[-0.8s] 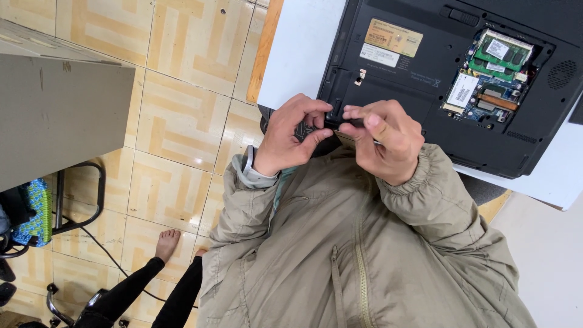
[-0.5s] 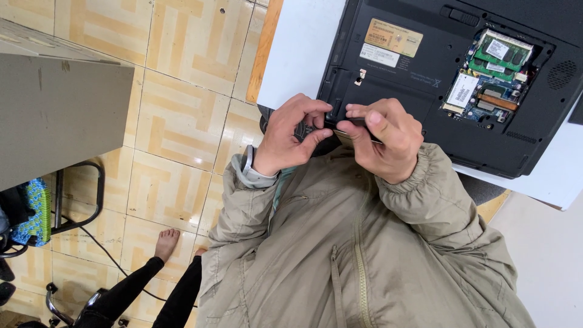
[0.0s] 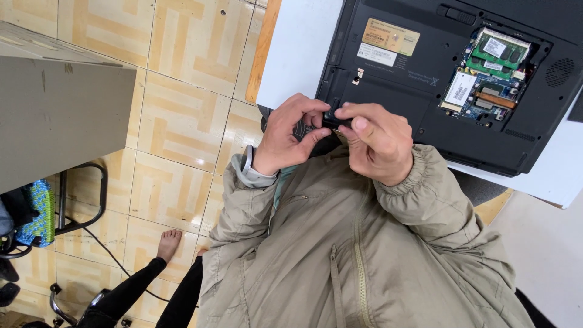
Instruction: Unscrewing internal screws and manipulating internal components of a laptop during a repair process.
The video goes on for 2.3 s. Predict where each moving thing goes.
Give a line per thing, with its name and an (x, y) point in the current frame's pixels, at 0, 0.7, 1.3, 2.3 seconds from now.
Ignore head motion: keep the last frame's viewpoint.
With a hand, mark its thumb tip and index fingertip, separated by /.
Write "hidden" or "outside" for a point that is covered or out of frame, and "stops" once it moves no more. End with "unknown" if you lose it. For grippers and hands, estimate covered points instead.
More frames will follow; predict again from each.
black precision screwdriver: (350, 122) (379, 118) (434, 90) (496, 114)
left hand: (330, 127)/(328, 107) (331, 127)/(329, 108) (330, 122)/(331, 117) (341, 118)/(337, 109)
right hand: (340, 127)/(355, 118) (364, 123)/(400, 104) (420, 96)/(478, 63) (475, 121)/(560, 104)

